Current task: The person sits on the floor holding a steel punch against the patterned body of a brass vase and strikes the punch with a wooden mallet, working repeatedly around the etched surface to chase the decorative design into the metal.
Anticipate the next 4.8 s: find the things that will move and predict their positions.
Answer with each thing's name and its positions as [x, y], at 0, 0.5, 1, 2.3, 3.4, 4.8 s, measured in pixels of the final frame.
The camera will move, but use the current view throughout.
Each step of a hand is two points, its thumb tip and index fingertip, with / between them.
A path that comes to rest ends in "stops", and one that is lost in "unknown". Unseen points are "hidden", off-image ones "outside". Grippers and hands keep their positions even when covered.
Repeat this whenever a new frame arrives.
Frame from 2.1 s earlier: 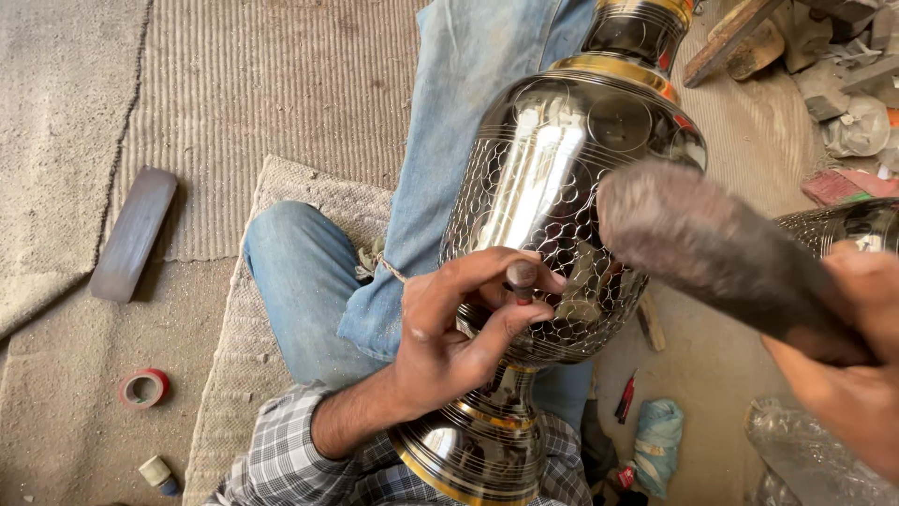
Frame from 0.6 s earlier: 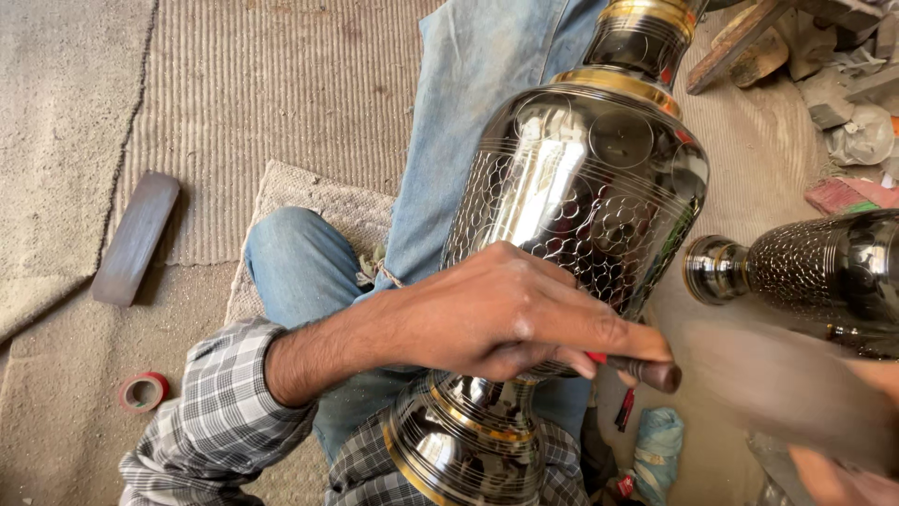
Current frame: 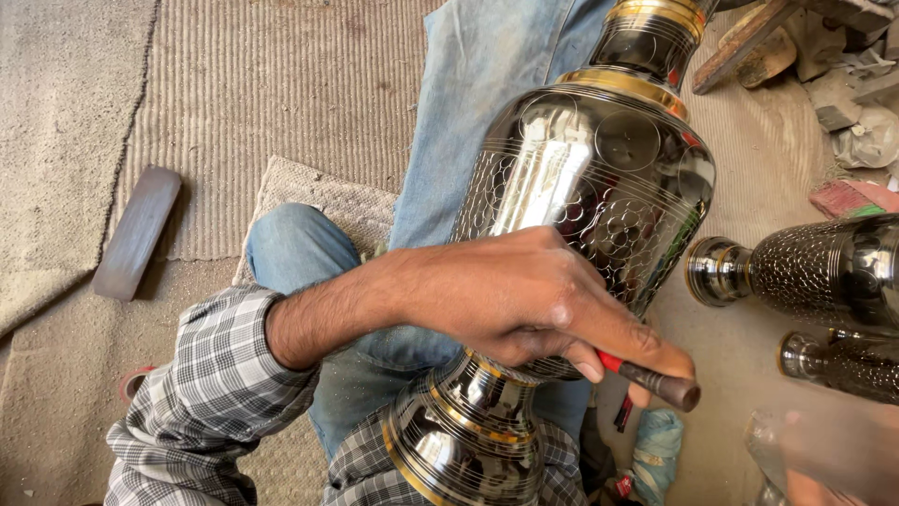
engraved dark brass vase with gold bands: [576, 218] [576, 218] [576, 218] [576, 218] [537, 225] [520, 232]
steel punch with red tape: [643, 377] [628, 340] [548, 254] [608, 465] [395, 219] [374, 236]
dark wooden mallet bar: [843, 450] [871, 428] [783, 323] [730, 343] [629, 334] [566, 328]
left hand: [587, 359]/[677, 354] [595, 362]/[656, 323] [561, 297]/[559, 229] outside/[588, 490] [401, 233]/[403, 200] [385, 262]/[370, 214]
right hand: [790, 421]/[822, 438] [784, 400]/[819, 405] [761, 368]/[797, 359] [644, 377]/[675, 363] [586, 373]/[617, 298] [544, 361]/[553, 303]

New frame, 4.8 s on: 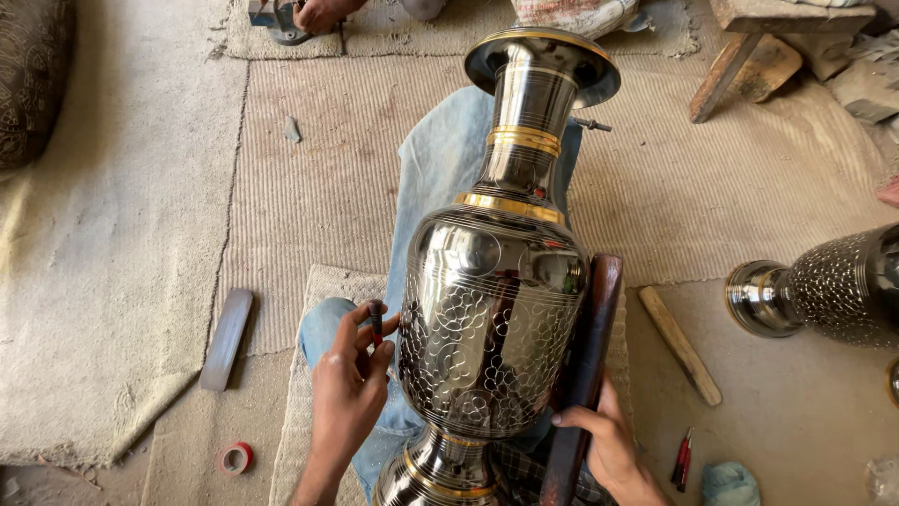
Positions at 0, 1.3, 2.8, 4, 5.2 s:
steel punch with red tape: [377, 326] [507, 263] [580, 280] [596, 306] [552, 283]
dark wooden mallet bar: [583, 382] [680, 450] [705, 312] [741, 375] [687, 291]
left hand: [386, 346]/[372, 309] [516, 296]/[520, 236] [560, 304]/[600, 253] [568, 328]/[630, 281] [540, 304]/[563, 250]
right hand: [561, 419]/[569, 358] [563, 412]/[612, 375] [708, 369]/[747, 302] [677, 404]/[764, 379] [733, 340]/[741, 258]

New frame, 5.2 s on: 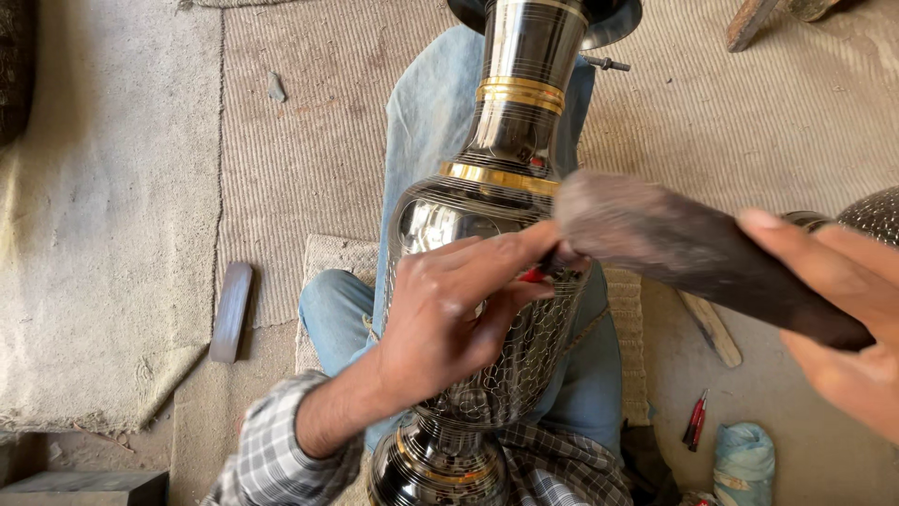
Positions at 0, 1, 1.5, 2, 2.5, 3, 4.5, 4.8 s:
steel punch with red tape: [548, 264] [605, 313] [579, 284] [483, 265] [501, 267] [578, 297] [604, 367] [597, 375]
dark wooden mallet bar: [709, 257] [739, 404] [719, 285] [659, 191] [693, 197] [746, 292] [765, 475] [695, 419]
left hand: [535, 286]/[559, 227] [552, 314]/[629, 298] [558, 301]/[605, 249] [500, 283]/[482, 236] [511, 287]/[493, 237] [544, 316]/[595, 263] [559, 374]/[645, 360] [560, 383]/[648, 384]
right hand: [758, 311]/[777, 219] [673, 381]/[698, 375] [742, 333]/[774, 296] [783, 259]/[692, 173] [819, 284]/[732, 196] [753, 345]/[779, 297] [638, 437]/[674, 414] [661, 429]/[703, 426]

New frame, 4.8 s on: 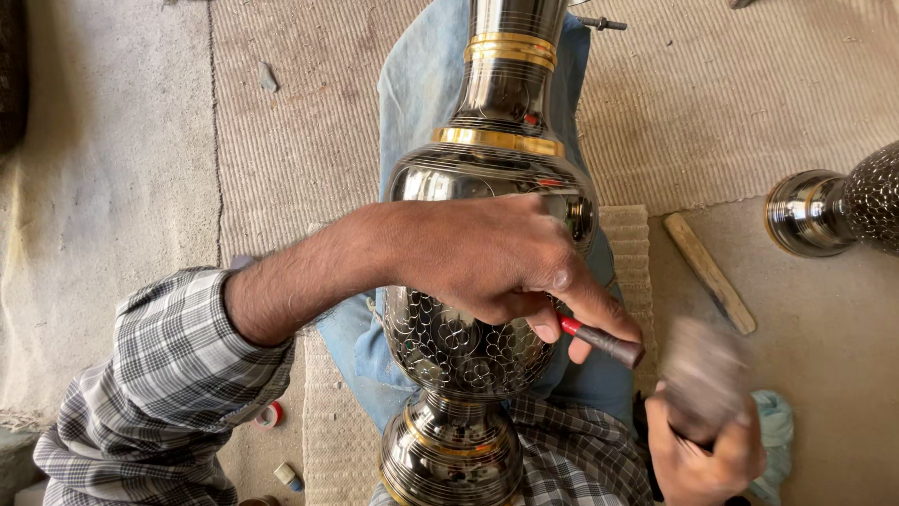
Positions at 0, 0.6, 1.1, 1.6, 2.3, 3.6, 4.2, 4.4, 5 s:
steel punch with red tape: [597, 337] [476, 230] [479, 262] [545, 258] [591, 349] [471, 276] [517, 267] [566, 274] [614, 301]
dark wooden mallet bar: [702, 382] [756, 285] [650, 217] [776, 216] [743, 403] [636, 249] [692, 228] [743, 242] [671, 341]
left hand: [561, 348]/[649, 342] [508, 256]/[482, 191] [498, 264]/[469, 221] [532, 278]/[556, 221] [551, 345]/[635, 332] [497, 281]/[463, 251] [518, 289]/[517, 252] [544, 295]/[576, 243] [581, 316]/[653, 296]
right hand: [668, 395]/[710, 388] [692, 323]/[760, 289] [769, 239]/[727, 192] [784, 303]/[789, 236] [657, 369]/[702, 359] [729, 304]/[725, 243] [785, 270]/[759, 194] [745, 313]/[759, 215] [635, 385]/[681, 345]

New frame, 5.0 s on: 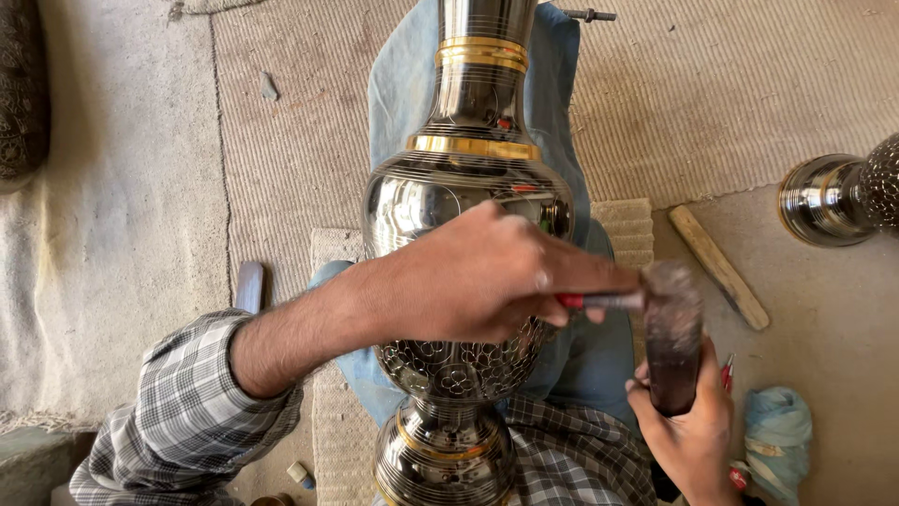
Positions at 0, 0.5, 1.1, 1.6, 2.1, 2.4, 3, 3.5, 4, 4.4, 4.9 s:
steel punch with red tape: [597, 301] [589, 303] [478, 271] [564, 271] [601, 312] [593, 332] [606, 329] [592, 271] [510, 266] hidden hidden
dark wooden mallet bar: [674, 337] [691, 319] [662, 223] [745, 242] [745, 350] [766, 380] [762, 392] [727, 269] [627, 232] [600, 255] [607, 257]
left hand: [565, 316]/[636, 295] [556, 313]/[619, 282] [500, 278]/[474, 246] [537, 292]/[568, 246] [568, 334]/[645, 307] [552, 342]/[625, 324] [568, 338]/[648, 329] [548, 279]/[610, 243] [499, 277]/[523, 228] [495, 282]/[477, 265] [483, 282]/[460, 259]
right hand: [637, 384]/[684, 341] [679, 357]/[765, 306] [726, 277]/[741, 185] [734, 324]/[767, 224] [658, 376]/[730, 339] [645, 378]/[714, 355] [646, 373]/[726, 358] [680, 333]/[710, 298] [720, 268]/[695, 172] [756, 274]/[667, 190] [750, 269]/[692, 180]

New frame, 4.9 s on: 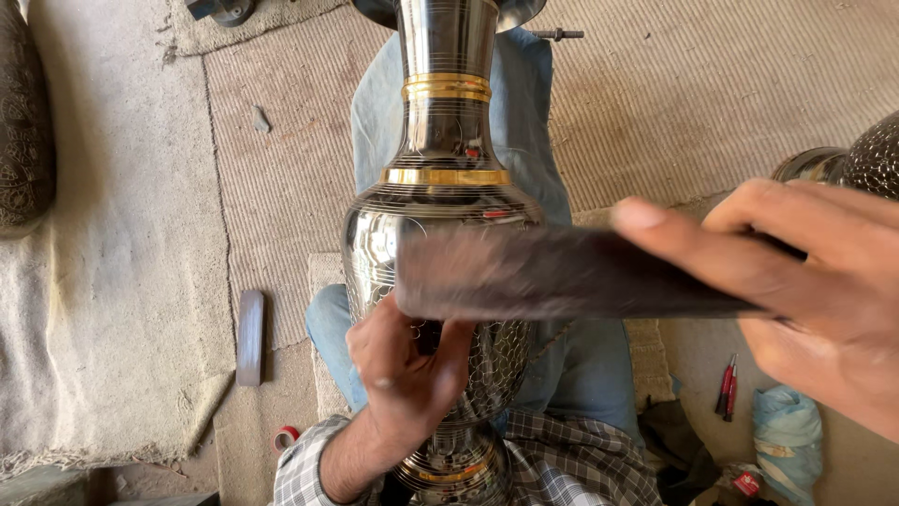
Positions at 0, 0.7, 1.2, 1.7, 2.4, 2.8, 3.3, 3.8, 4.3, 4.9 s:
steel punch with red tape: hidden [574, 298] [560, 282] [456, 268] [448, 285] [535, 261] [569, 308] [527, 255] [463, 247] [425, 298]
dark wooden mallet bar: [583, 274] [695, 312] [672, 292] [609, 190] [606, 241] [821, 313] [665, 334] [714, 286] [617, 155] [616, 236]
left hand: [467, 303]/[442, 284] [545, 316]/[617, 285] [536, 301]/[589, 264] [466, 281]/[455, 258] [466, 280]/[433, 258] [515, 286]/[552, 232] [538, 326]/[614, 296] [511, 279]/[541, 215] [468, 272]/[463, 239] [450, 313]/[411, 263]
right hand: [723, 278]/[652, 199] [661, 364]/[715, 299] [673, 338]/[721, 286] [697, 241]/[653, 142] [741, 254]/[636, 179] [729, 310]/[767, 293] [646, 368]/[706, 332] [674, 335]/[729, 278] [676, 237]/[646, 128] [705, 276]/[650, 179]

